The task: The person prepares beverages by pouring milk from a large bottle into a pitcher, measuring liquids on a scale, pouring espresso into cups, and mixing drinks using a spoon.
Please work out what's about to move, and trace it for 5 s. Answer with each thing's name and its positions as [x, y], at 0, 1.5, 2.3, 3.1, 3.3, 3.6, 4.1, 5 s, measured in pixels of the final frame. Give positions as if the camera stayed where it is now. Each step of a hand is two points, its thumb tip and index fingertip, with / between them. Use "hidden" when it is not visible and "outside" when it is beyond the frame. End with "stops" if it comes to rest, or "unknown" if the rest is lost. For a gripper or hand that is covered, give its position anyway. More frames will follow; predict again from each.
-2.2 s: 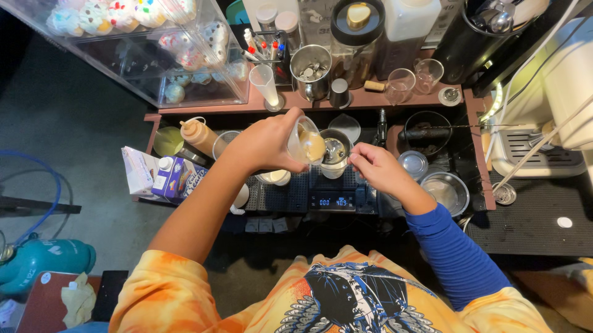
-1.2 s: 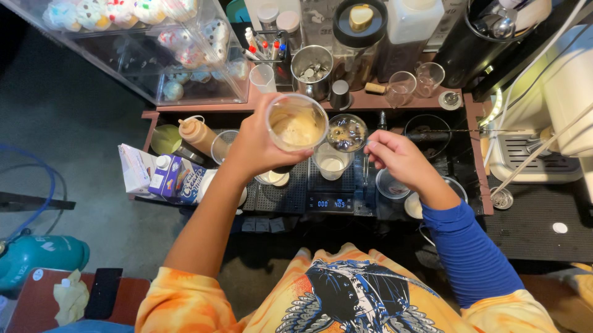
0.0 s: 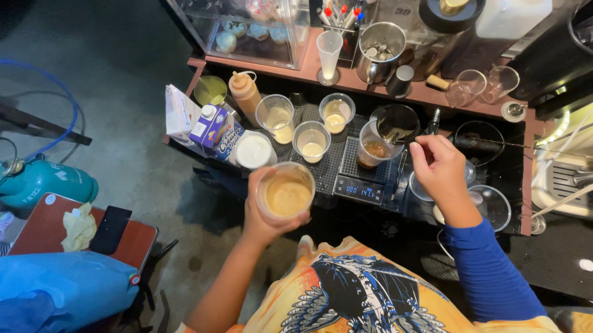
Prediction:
clear plastic cup of coffee: [285, 193] [298, 184] [294, 184] [271, 162] [264, 179] [265, 187] [266, 202] [280, 190]
small metal measuring cup with handle: [397, 125] [323, 185] [321, 187] [329, 142] [339, 131] [348, 125] [349, 120] [344, 112]
left hand: [307, 215]/[270, 170] [298, 213]/[289, 158] [292, 212]/[286, 160] [293, 184]/[256, 141] [285, 201]/[248, 155] [284, 210]/[251, 164] [283, 224]/[253, 178] [296, 212]/[262, 163]
right hand: [413, 145]/[416, 142] [340, 194]/[340, 199] [342, 194]/[340, 201] [351, 155]/[347, 162] [356, 146]/[353, 152] [363, 139]/[365, 140] [359, 140]/[362, 135] [355, 134]/[358, 133]

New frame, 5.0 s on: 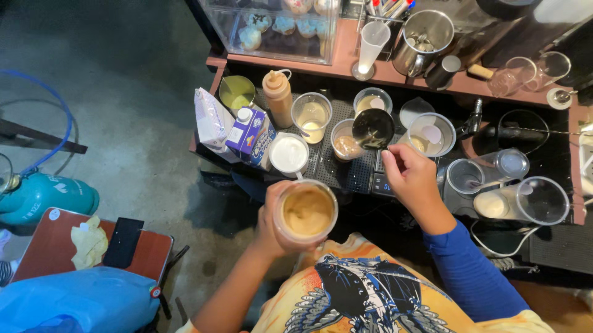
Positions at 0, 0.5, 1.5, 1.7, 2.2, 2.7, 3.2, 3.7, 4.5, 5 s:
clear plastic cup of coffee: [306, 213] [308, 197] [323, 174] [318, 173] [309, 144] [278, 122] [277, 183] [280, 171] [284, 193] [322, 108]
small metal measuring cup with handle: [373, 130] [343, 174] [344, 179] [342, 177] [343, 153] [351, 103] [348, 98] [338, 101] [363, 104] [370, 109]
left hand: [322, 236]/[287, 183] [315, 230]/[299, 167] [318, 203]/[313, 147] [315, 201]/[307, 145] [316, 180]/[299, 120] [303, 146]/[262, 94] [296, 199]/[264, 161] [309, 189]/[266, 151] [311, 218]/[272, 163] [332, 142]/[312, 75]
right hand: [385, 154]/[387, 153] [368, 186]/[368, 190] [365, 186]/[367, 194] [365, 183]/[367, 192] [371, 163]/[369, 171] [376, 115]/[373, 123] [367, 109]/[370, 108] [359, 123]/[359, 116] [387, 120]/[380, 127] [397, 125]/[392, 131]

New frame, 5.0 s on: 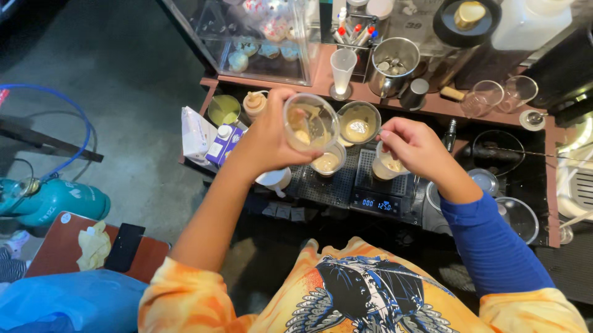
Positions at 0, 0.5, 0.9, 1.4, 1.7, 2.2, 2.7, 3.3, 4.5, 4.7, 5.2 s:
clear plastic cup of coffee: [309, 125] [324, 119] [327, 121] [328, 120] [325, 118] [315, 107] [290, 139] [279, 161] [258, 164] [279, 168] [465, 255]
small metal measuring cup with handle: [358, 122] [354, 134] [353, 136] [352, 138] [352, 137] [370, 115] [386, 103] [374, 91] [357, 84] [399, 123] [584, 282]
left hand: [320, 157]/[297, 95] [323, 150]/[333, 92] [321, 149]/[331, 99] [321, 149]/[332, 98] [319, 147]/[330, 94] [333, 132]/[312, 76] [306, 161]/[279, 107] [294, 177]/[269, 126] [271, 177]/[244, 132] [294, 187]/[272, 136] [493, 296]/[483, 234]
right hand: [384, 136]/[380, 142] [375, 139]/[372, 145] [370, 140]/[368, 145] [370, 143]/[368, 150] [370, 144]/[368, 150] [392, 126]/[388, 133] [407, 117]/[402, 124] [392, 98]/[394, 102] [366, 99]/[367, 108] [417, 151]/[412, 158] [566, 309]/[554, 307]

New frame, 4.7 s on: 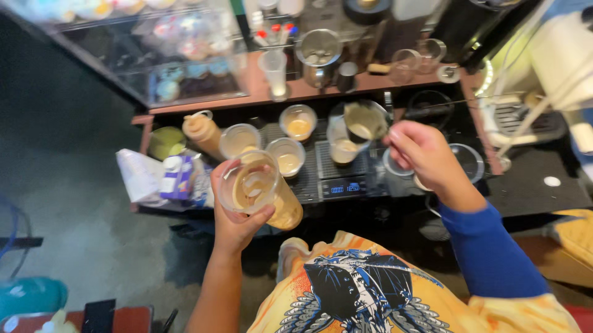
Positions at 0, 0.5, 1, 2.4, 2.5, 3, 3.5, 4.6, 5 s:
clear plastic cup of coffee: [257, 188] [463, 225] [485, 197] [518, 176] stops
small metal measuring cup with handle: [365, 120] [534, 221] [490, 189] [507, 167] [507, 167] [507, 167] [507, 167] [507, 167] [537, 170]
small glass espresso beaker: hidden hidden hidden outside outside outside [471, 231] [484, 249] [477, 231]
left hand: [273, 211]/[238, 161] [497, 267]/[476, 205] [534, 222]/[499, 176] [533, 228]/[516, 209] [539, 232]/[522, 215] outside [459, 275]/[450, 207] [496, 281]/[493, 225] [494, 253]/[480, 209]
right hand: [393, 136]/[389, 144] [568, 253]/[557, 254] [521, 203]/[512, 204] outside outside outside [493, 289]/[487, 202] [538, 198]/[545, 183] [548, 184]/[541, 184]

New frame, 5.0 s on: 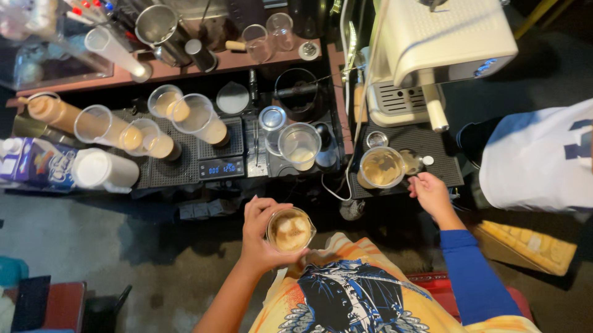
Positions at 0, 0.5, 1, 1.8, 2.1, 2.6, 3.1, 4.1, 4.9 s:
small metal measuring cup with handle: [410, 163] [435, 149] [312, 202] [297, 204] [294, 201] [288, 204] [286, 207] [293, 203] [344, 169]
small glass espresso beaker: [290, 230] [278, 232] [240, 236] [233, 217] [251, 208] [261, 205] [261, 204] [256, 201] [250, 203]
left hand: [308, 250]/[291, 209] [295, 251]/[276, 209] [256, 254]/[241, 211] [247, 240]/[232, 198] [262, 229]/[246, 188] [266, 228]/[255, 185] [264, 229]/[254, 187] [267, 223]/[251, 183] [264, 220]/[247, 187]
right hand: [411, 176]/[408, 176] [442, 175]/[437, 180] [329, 218]/[327, 220] [310, 221]/[311, 218] [307, 218]/[308, 219] [304, 217]/[303, 219] [303, 216]/[304, 219] [315, 213]/[312, 216] [359, 183]/[361, 180]

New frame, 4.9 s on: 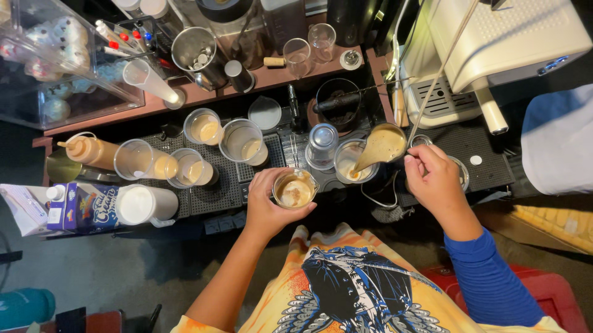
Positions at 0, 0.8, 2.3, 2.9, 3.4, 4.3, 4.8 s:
small metal measuring cup with handle: [386, 143] [366, 137] [347, 177] [346, 179] [344, 184] [345, 178] [353, 142]
small glass espresso beaker: [295, 190] [303, 191] [318, 176] [327, 173] [325, 174] [300, 182] [247, 213]
left hand: [311, 205]/[290, 173] [321, 207]/[298, 171] [326, 204]/[314, 156] [327, 202]/[319, 159] [325, 201]/[317, 159] [315, 198]/[294, 165] [262, 219]/[243, 196]
right hand: [408, 156]/[410, 153] [382, 158]/[387, 153] [367, 189]/[368, 192] [365, 189]/[363, 194] [364, 192]/[362, 197] [370, 185]/[366, 191] [371, 157]/[375, 155]

